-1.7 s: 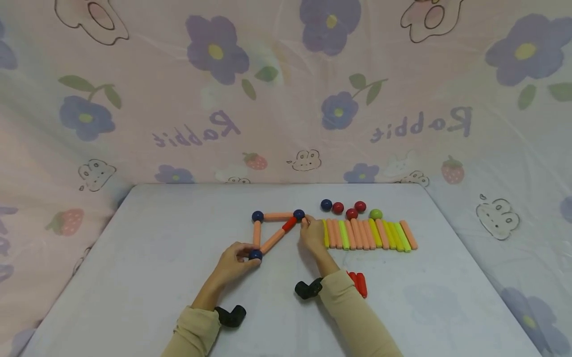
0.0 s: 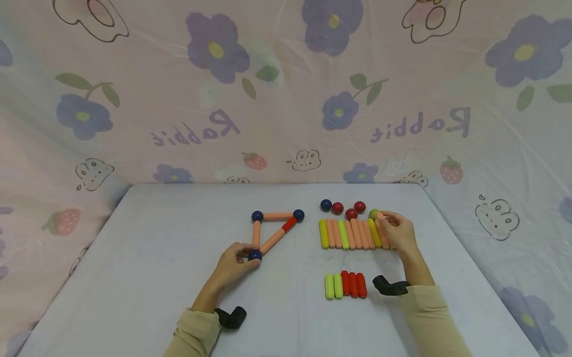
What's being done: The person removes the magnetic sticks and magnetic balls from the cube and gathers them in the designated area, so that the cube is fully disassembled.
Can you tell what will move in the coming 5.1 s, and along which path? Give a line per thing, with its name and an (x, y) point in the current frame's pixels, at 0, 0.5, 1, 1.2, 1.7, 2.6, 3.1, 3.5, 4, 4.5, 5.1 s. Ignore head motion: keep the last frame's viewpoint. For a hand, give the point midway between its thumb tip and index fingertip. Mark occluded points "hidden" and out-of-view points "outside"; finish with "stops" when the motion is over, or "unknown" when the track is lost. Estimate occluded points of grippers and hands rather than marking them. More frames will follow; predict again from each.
long peach magnetic stick: (383, 226) (414, 228) stops
dark blue magnetic ball: (255, 256) (255, 256) (255, 256) (255, 255) (254, 256) (260, 262) (266, 266) (265, 265) (265, 271) (286, 267) (300, 255)
long peach magnetic stick: (256, 234) (256, 234) (256, 235) (256, 235) (256, 235) (258, 239) (263, 244) (262, 244) (262, 248) (269, 253) (276, 257)
long peach magnetic stick: (272, 241) (272, 241) (272, 241) (271, 242) (272, 241) (275, 244) (279, 247) (279, 246) (281, 248) (284, 242) (284, 242)
short red magnetic stick: (289, 225) (289, 225) (289, 225) (289, 225) (289, 224) (290, 226) (292, 226) (292, 226) (293, 230) (283, 222) (268, 224)
dark blue magnetic ball: (257, 216) (257, 216) (258, 216) (257, 216) (257, 216) (258, 221) (258, 223) (258, 223) (259, 228) (252, 236) (252, 251)
long peach magnetic stick: (278, 216) (277, 216) (278, 216) (277, 216) (277, 215) (278, 219) (279, 220) (279, 220) (280, 224) (269, 222) (257, 232)
dark blue magnetic ball: (299, 215) (299, 215) (299, 215) (299, 215) (299, 214) (298, 216) (299, 215) (299, 215) (300, 219) (282, 209) (259, 214)
left hand: (260, 257) (260, 260) (260, 257) (260, 260) (261, 258) (264, 262) (260, 247) (255, 224) (264, 226) (259, 236) (257, 253)
right hand: (384, 214) (419, 224) (422, 226) (419, 228) (415, 227) (366, 246) (296, 264) (275, 261) (267, 269) (281, 265) (297, 256)

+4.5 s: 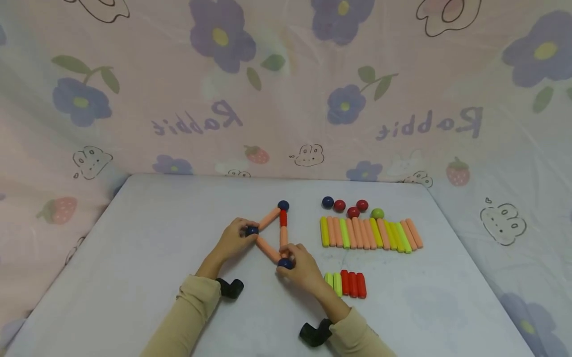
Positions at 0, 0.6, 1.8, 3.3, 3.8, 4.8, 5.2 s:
dark blue magnetic ball: (285, 264) (299, 253) (303, 249) (325, 246) (356, 233) (390, 203) (388, 207)
long peach magnetic stick: (268, 249) (275, 253) (278, 257) stops
short red magnetic stick: (283, 218) (268, 219) (260, 225) stops
dark blue magnetic ball: (251, 231) (251, 247) (253, 257) stops
long peach magnetic stick: (269, 218) (257, 227) (250, 235) stops
dark blue magnetic ball: (283, 205) (260, 209) (247, 217) stops
left hand: (259, 232) (256, 249) (263, 262) stops
right hand: (280, 262) (296, 253) (297, 252) (315, 247) (350, 234) (390, 202) (392, 204)

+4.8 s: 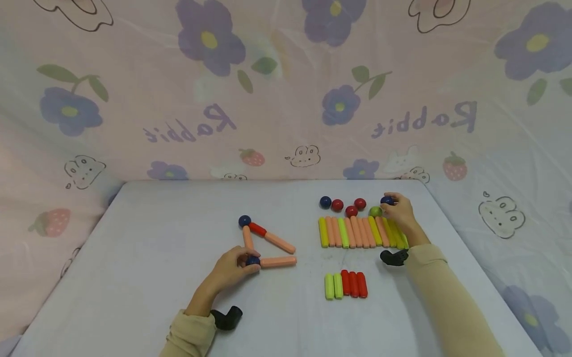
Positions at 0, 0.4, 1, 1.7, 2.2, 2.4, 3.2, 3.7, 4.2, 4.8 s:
long peach magnetic stick: (278, 262) (279, 262) (279, 262) (280, 266) (279, 269) (279, 270) (274, 267) (273, 267) (281, 268) (314, 271)
dark blue magnetic ball: (244, 221) (245, 221) (244, 222) (251, 220) stops
right hand: (389, 200) (390, 202) (387, 201) (374, 207) (320, 245) (290, 262) (266, 269) (266, 267) (274, 263) (306, 256)

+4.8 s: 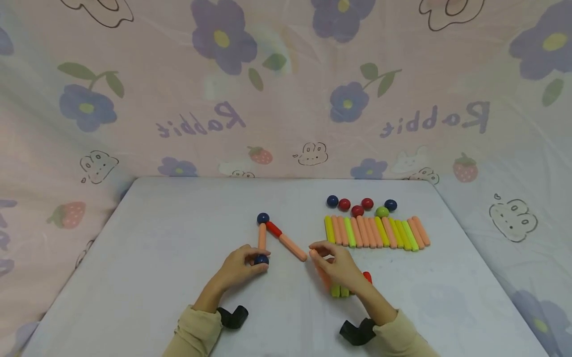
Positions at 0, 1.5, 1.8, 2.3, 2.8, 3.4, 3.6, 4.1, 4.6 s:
long peach magnetic stick: (321, 268) (417, 241) (426, 231) stops
right hand: (313, 253) (415, 224) (423, 217) (431, 220) (429, 219) (390, 218) (374, 222) (340, 234) (305, 242)

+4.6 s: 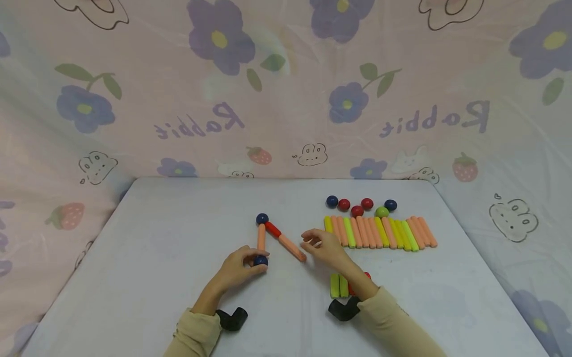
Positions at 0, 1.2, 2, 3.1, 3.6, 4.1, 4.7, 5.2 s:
long peach magnetic stick: (292, 248) (289, 243) (293, 239) (318, 229) stops
right hand: (305, 242) (284, 240) (289, 234) (316, 217) (321, 217) (321, 219) (317, 215) (288, 228)

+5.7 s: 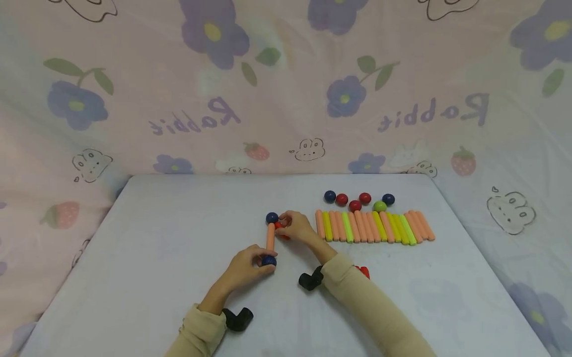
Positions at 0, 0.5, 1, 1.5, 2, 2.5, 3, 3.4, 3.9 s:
short red magnetic stick: (280, 226) (281, 225) (281, 223) (282, 224) (295, 234) (316, 239) (341, 245) (362, 256) (379, 273)
right hand: (280, 227) (281, 227) (281, 225) (280, 225) (292, 229) (314, 234) (339, 240) (359, 251) (376, 268)

